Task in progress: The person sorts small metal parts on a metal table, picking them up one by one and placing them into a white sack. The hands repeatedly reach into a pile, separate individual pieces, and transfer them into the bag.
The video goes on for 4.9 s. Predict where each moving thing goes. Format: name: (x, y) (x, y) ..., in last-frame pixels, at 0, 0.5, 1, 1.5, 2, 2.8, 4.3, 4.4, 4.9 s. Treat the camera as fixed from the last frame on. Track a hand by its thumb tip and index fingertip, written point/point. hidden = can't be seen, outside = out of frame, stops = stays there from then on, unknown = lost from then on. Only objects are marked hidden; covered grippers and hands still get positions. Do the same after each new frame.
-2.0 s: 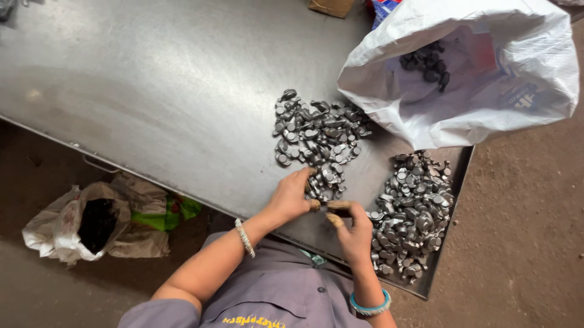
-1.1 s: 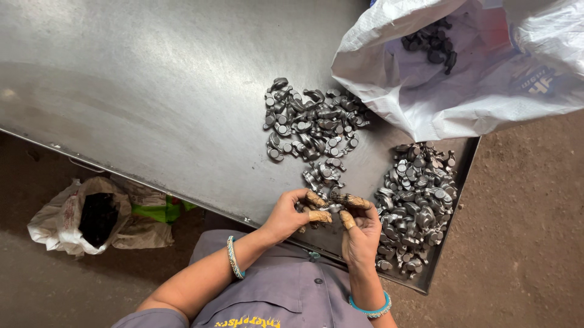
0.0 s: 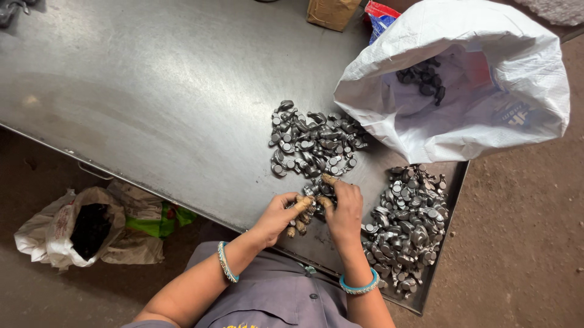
small metal rocker part: (327, 193) (350, 209) (349, 211) (418, 209) (439, 164) hidden hidden hidden hidden
left hand: (308, 201)/(310, 207) (316, 204)/(310, 185) (306, 199)/(304, 188) (313, 192)/(308, 177) (317, 171)/(307, 161) (303, 207)/(299, 185) (320, 212)/(322, 204) (319, 212)/(321, 205) (316, 206)/(320, 214)
right hand: (323, 199)/(329, 180) (357, 215)/(359, 191) (355, 217)/(358, 195) (413, 217)/(432, 205) (434, 169)/(442, 158) (335, 227)/(334, 215) (339, 215)/(342, 203) (339, 215)/(342, 203) (339, 213)/(336, 210)

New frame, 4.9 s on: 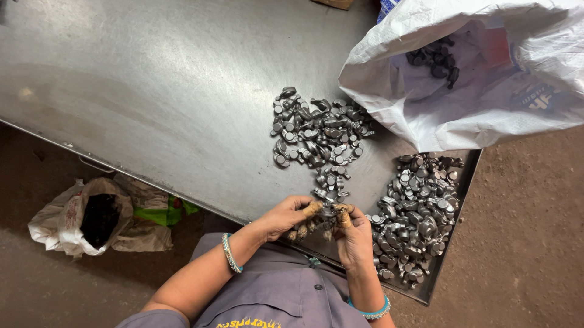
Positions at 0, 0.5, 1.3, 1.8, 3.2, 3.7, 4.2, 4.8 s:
small metal rocker part: hidden (321, 214) (377, 219) (439, 222) hidden hidden hidden hidden
handful of small metal parts: (307, 224) (289, 201) (293, 206) (293, 205) (307, 230) (303, 220) (402, 105) hidden
left hand: (318, 205)/(322, 213) (298, 180)/(304, 186) (311, 214)/(310, 186) (313, 209)/(314, 190) (320, 211)/(326, 218) (312, 198)/(320, 205) (407, 71)/(411, 87) (324, 170)/(322, 148)
right hand: (342, 212)/(338, 208) (332, 222)/(323, 200) (376, 228)/(387, 218) (438, 231)/(445, 220) (346, 213)/(344, 209) (335, 213)/(339, 206) (325, 190)/(337, 179) (336, 199)/(344, 182)

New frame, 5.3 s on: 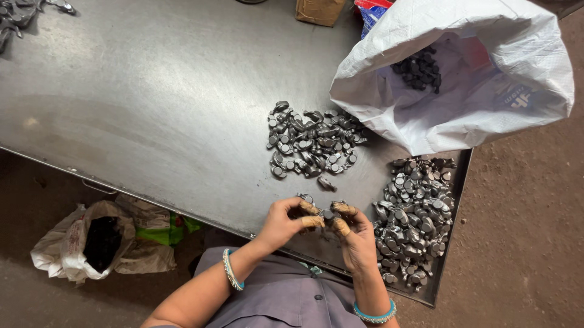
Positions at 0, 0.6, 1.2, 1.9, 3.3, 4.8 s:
small metal rocker part: (328, 215) (329, 219) (330, 243) (432, 240) hidden hidden
left hand: (317, 219)/(317, 213) (312, 211)/(312, 213) (311, 230)/(314, 228) (294, 215)/(291, 189) (316, 223)/(317, 201) (325, 222)/(321, 214)
right hand: (339, 222)/(342, 209) (341, 220)/(338, 214) (325, 243)/(333, 234) (418, 227)/(425, 223) (351, 220)/(351, 209) (345, 224)/(347, 208)

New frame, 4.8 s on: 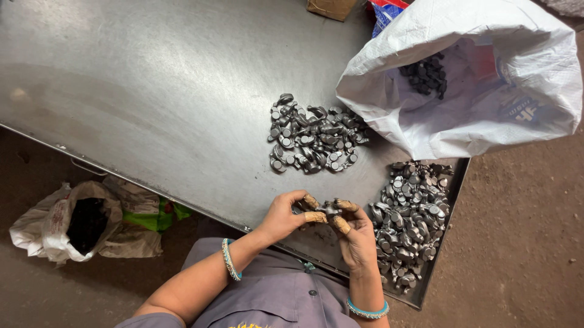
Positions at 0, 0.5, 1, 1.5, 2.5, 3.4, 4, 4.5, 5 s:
handful of small metal parts: (304, 210) (294, 207) (295, 219) (294, 222) (285, 215) hidden hidden hidden hidden
small metal rocker part: hidden (332, 213) (337, 212) (339, 219) (325, 218) (404, 284) hidden hidden hidden
cluster of small metal parts: hidden hidden hidden hidden hidden hidden (285, 156) (305, 179) (315, 192)
left hand: (319, 216)/(315, 208) (301, 190)/(307, 194) (305, 209)/(308, 209) (311, 214)/(315, 211) (291, 194)/(298, 201) (352, 151)/(351, 128) (264, 159)/(277, 110) (293, 199)/(295, 153) (303, 211)/(307, 174)
right hand: (338, 219)/(341, 204) (341, 218)/(342, 197) (335, 220)/(344, 197) (337, 225)/(348, 213) (322, 224)/(338, 210) (395, 287)/(405, 278) (302, 182)/(309, 156) (318, 223)/(327, 209) (325, 227)/(336, 216)

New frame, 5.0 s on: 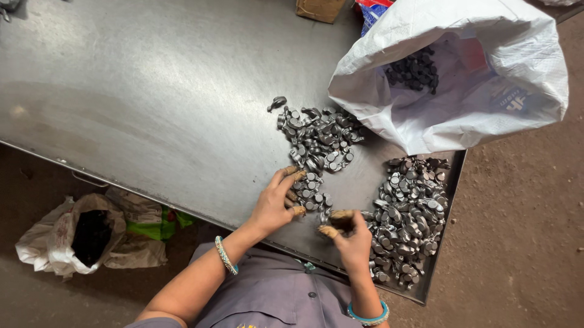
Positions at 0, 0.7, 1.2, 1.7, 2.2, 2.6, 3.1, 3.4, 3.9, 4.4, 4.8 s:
small metal rocker part: hidden hidden (331, 204) (329, 212) (326, 213) (294, 171) outside hidden hidden hidden hidden
left hand: (301, 211)/(303, 174) (310, 209)/(308, 199) (305, 203)/(308, 210) (325, 221)/(312, 210) (318, 220)/(310, 209) (288, 173)/(280, 169) outside outside (284, 195)/(279, 157) (270, 185)/(270, 143) (273, 184)/(270, 145)
right hand: (324, 226)/(335, 215) (351, 222)/(345, 213) (326, 209)/(332, 191) (336, 222)/(343, 202) (335, 222)/(341, 205) (320, 202)/(328, 181) (312, 188)/(306, 165) (316, 185)/(309, 167) (312, 214)/(313, 185) (297, 207)/(298, 191) (291, 194)/(292, 179)

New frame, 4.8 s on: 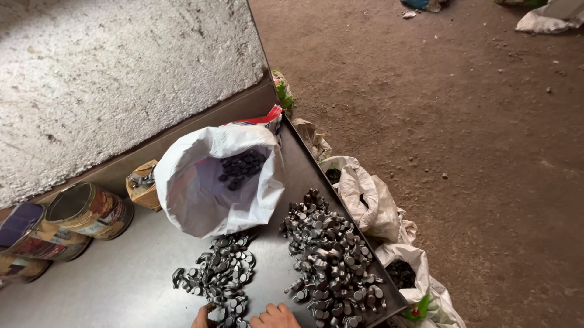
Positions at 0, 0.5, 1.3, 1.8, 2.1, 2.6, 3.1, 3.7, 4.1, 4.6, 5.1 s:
small metal rocker part: hidden hidden hidden (287, 299) (282, 303) (282, 304) (289, 312) hidden hidden hidden hidden
left hand: (250, 325)/(224, 298) (247, 313)/(223, 292) (247, 322)/(225, 302) (264, 318)/(249, 304) outside/(263, 315) (274, 319)/(277, 322) (272, 313)/(284, 315) (260, 327)/(264, 319) outside/(264, 312) (273, 317)/(268, 306) (263, 313)/(270, 310)
right hand: (257, 321)/(246, 310) (250, 316)/(239, 305) (264, 326)/(256, 313) (296, 295)/(296, 279) (303, 295)/(301, 275) (295, 299)/(291, 283) (294, 310)/(292, 302) (294, 307)/(286, 294) (289, 314)/(275, 297) (287, 296)/(283, 272) (292, 293)/(285, 262)

